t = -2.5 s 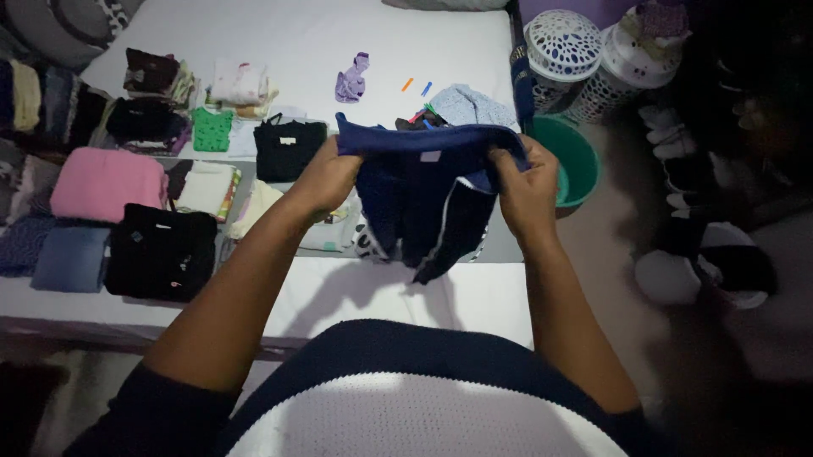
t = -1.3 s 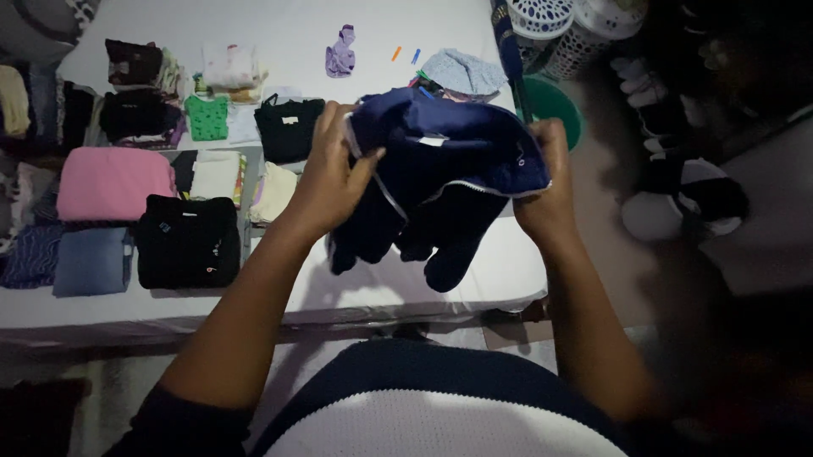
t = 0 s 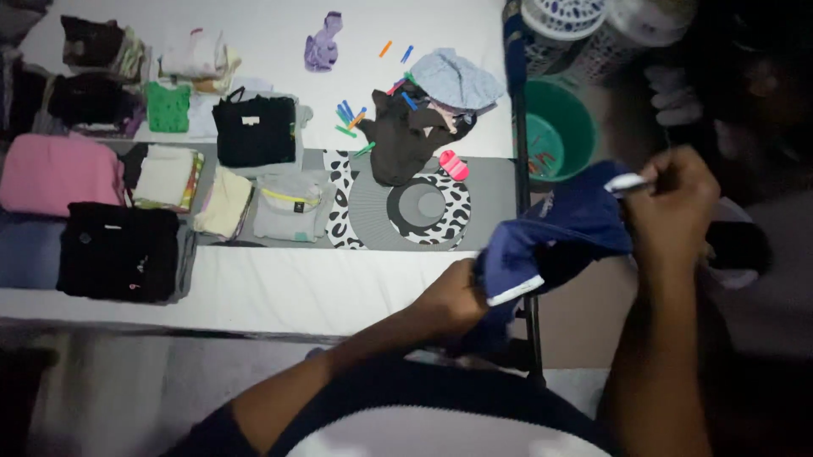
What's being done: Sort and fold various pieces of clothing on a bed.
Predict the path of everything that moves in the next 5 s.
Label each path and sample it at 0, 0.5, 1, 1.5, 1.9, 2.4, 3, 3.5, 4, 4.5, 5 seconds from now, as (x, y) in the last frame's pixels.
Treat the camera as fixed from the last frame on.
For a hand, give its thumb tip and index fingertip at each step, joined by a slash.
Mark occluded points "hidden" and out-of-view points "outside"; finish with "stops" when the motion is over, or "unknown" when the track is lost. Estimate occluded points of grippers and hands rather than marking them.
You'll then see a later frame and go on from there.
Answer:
navy jacket with white trim: (553, 241) (415, 239) (397, 255) (388, 232) (402, 248) (411, 235) (399, 244) (410, 246) (421, 243) (422, 245) (428, 234)
dark olive-brown garment: (400, 137) (400, 137) (400, 137) (384, 99) (405, 118) stops
left hand: (504, 292)/(497, 300) (343, 254)/(357, 267) (305, 306)/(295, 301) (353, 218)/(342, 209) (365, 222)/(361, 202) (347, 177)/(348, 181) (356, 301)/(340, 306) (364, 276)/(358, 279) (353, 255)/(344, 251) (369, 204)/(360, 197) (371, 216)/(360, 193)
right hand: (627, 182)/(634, 185) (366, 186)/(367, 176) (359, 197)/(379, 188) (420, 112)/(431, 105) (467, 219)/(487, 211) (479, 227)/(485, 228) (467, 259)/(482, 261) (499, 269)/(509, 275) (513, 243)/(521, 247) (491, 231)/(496, 223) (493, 238)/(516, 222)

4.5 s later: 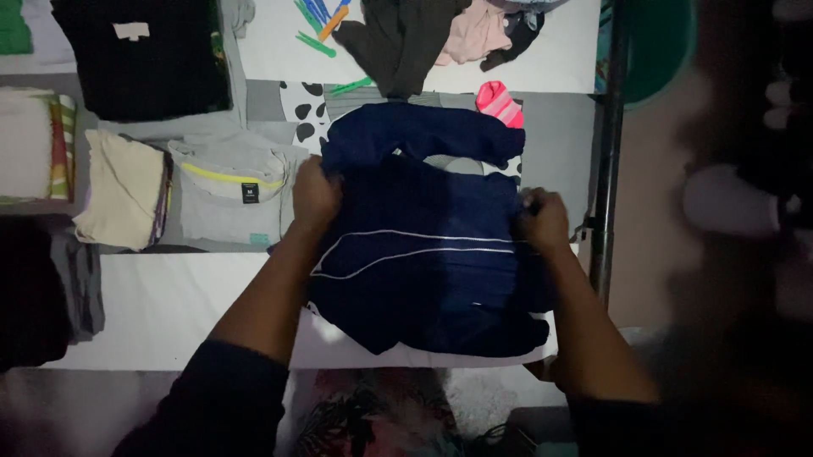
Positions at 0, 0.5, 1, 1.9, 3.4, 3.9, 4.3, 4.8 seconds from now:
left hand: (339, 176)/(323, 160) (342, 207)/(321, 170) (311, 217)/(312, 208) (334, 248)/(327, 230) (319, 311)/(314, 311) (368, 356)/(360, 355) (351, 338)/(357, 323) (360, 407)/(352, 377)
right hand: (523, 211)/(532, 199) (527, 232)/(567, 212) (534, 263)/(532, 249) (543, 243)/(547, 225) (543, 307)/(543, 310) (503, 355)/(501, 340) (430, 388)/(418, 363) (525, 325)/(513, 316)

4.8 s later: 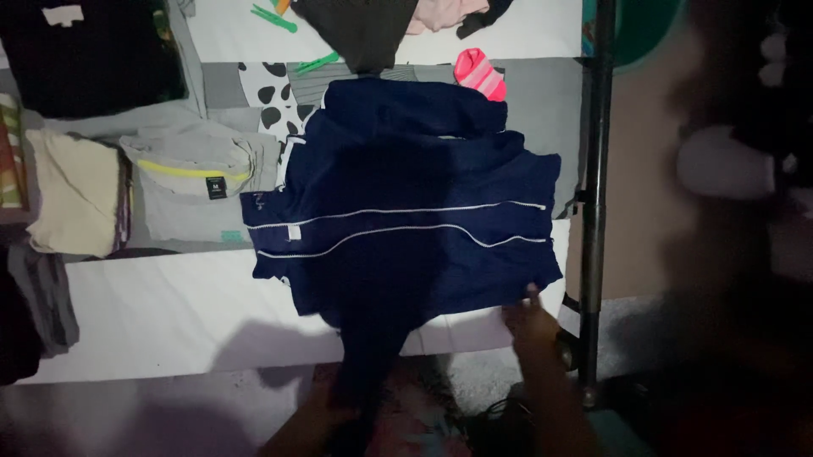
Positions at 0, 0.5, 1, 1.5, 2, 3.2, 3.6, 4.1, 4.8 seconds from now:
navy jacket with white trim: (404, 216) (407, 206) (413, 203) (409, 201) (418, 190) (422, 185) (416, 187) (408, 179) (415, 184)
left hand: (358, 405)/(348, 374) (318, 282)/(321, 269) (355, 263)/(389, 264) (357, 255)/(371, 247) (369, 292)/(374, 293) (394, 234)/(394, 222) (366, 220)/(373, 207) (370, 250)/(352, 227) (300, 274)/(304, 257)
right hand: (523, 308)/(511, 299) (556, 244)/(549, 245) (379, 332)/(385, 301) (516, 315)/(516, 296) (528, 249)/(554, 239) (571, 284)/(574, 252) (570, 275)/(574, 264) (566, 224)/(558, 230) (537, 245)/(534, 235)

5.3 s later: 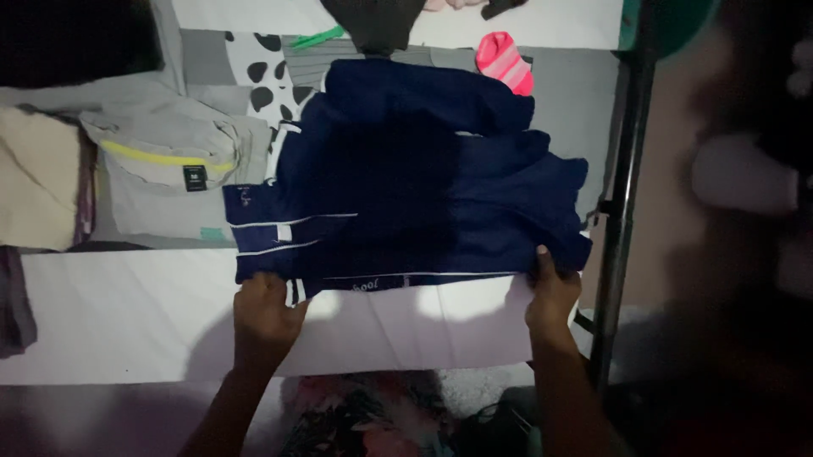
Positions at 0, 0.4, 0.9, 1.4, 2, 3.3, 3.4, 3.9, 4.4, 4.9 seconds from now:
navy jacket with white trim: (417, 188) (419, 191) (410, 189) (417, 185) (406, 224) (419, 230) (413, 232) (416, 232) (416, 234) (403, 230)
left hand: (311, 300)/(286, 290) (268, 290)/(266, 283) (300, 180)/(282, 146) (327, 119)/(316, 101) (286, 258)/(295, 232) (302, 222)/(303, 220) (307, 221)/(311, 212) (318, 210)/(325, 205) (406, 227)/(380, 172) (297, 223)/(304, 192)
right hand: (545, 255)/(555, 259) (556, 259)/(567, 255) (555, 198)/(574, 166) (572, 173)/(579, 159) (574, 235)/(567, 217) (570, 241)/(578, 235) (560, 233)/(570, 227) (573, 229)/(597, 223) (481, 219)/(527, 180) (502, 224)/(544, 187)

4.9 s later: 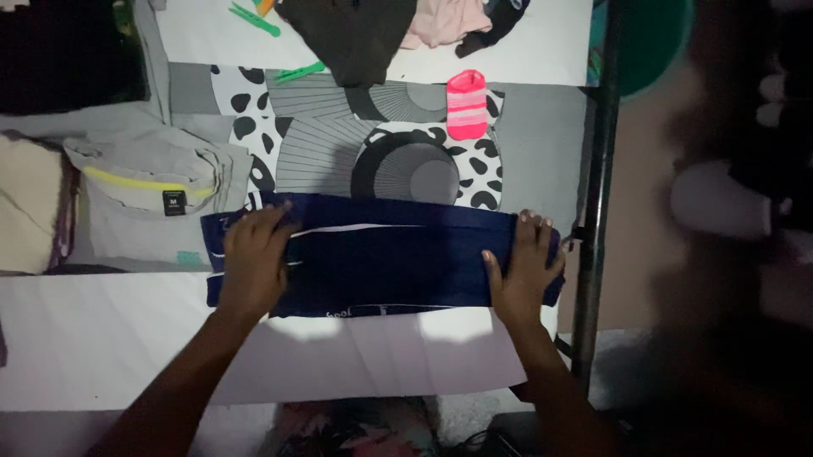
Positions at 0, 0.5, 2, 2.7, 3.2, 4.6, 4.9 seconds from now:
navy jacket with white trim: (387, 258) (393, 260) (363, 255) (349, 250) (304, 252) (230, 209) (243, 229)
left hand: (283, 250)/(291, 220) (302, 243)/(309, 229) (450, 264)/(435, 253) (438, 284)/(421, 250) (327, 272)/(311, 246) (228, 269)/(267, 242) (207, 280)/(254, 238)
right hand: (484, 252)/(524, 217) (464, 251)/(504, 214) (418, 301)/(454, 254) (452, 246)/(461, 241) (374, 264)/(370, 250) (199, 280)/(200, 212) (235, 278)/(237, 216)

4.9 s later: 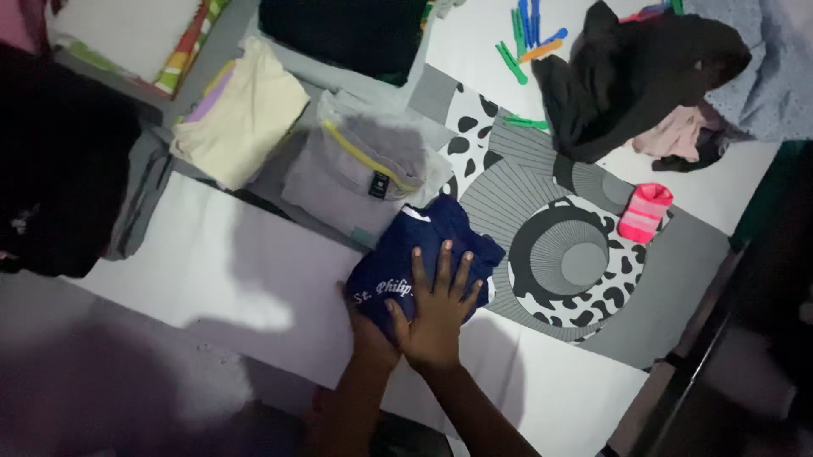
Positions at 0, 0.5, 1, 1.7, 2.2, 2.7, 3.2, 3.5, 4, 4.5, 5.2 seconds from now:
navy jacket with white trim: (419, 267) (406, 294) outside (178, 319) (182, 270) (159, 272) (211, 294) stops
dark olive-brown garment: (629, 79) (629, 79) (629, 79) (629, 79) (629, 79) (629, 79) (629, 79) (595, 114) (592, 226) (607, 352) outside
left hand: (343, 285)/(390, 262) (380, 314)/(389, 306) outside/(281, 444) (115, 354)/(128, 324) (152, 301)/(70, 298) (266, 311)/(210, 263) (538, 344)/(535, 339) (581, 280)/(573, 271) (561, 279)/(528, 270) outside outside
right hand: (385, 303)/(417, 251) (387, 342)/(427, 281) outside/(381, 430) (255, 314)/(249, 278) (254, 260)/(258, 234) (321, 299)/(334, 279) (543, 240)/(540, 245) (544, 194)/(571, 163) (601, 397)/(582, 354) outside outside

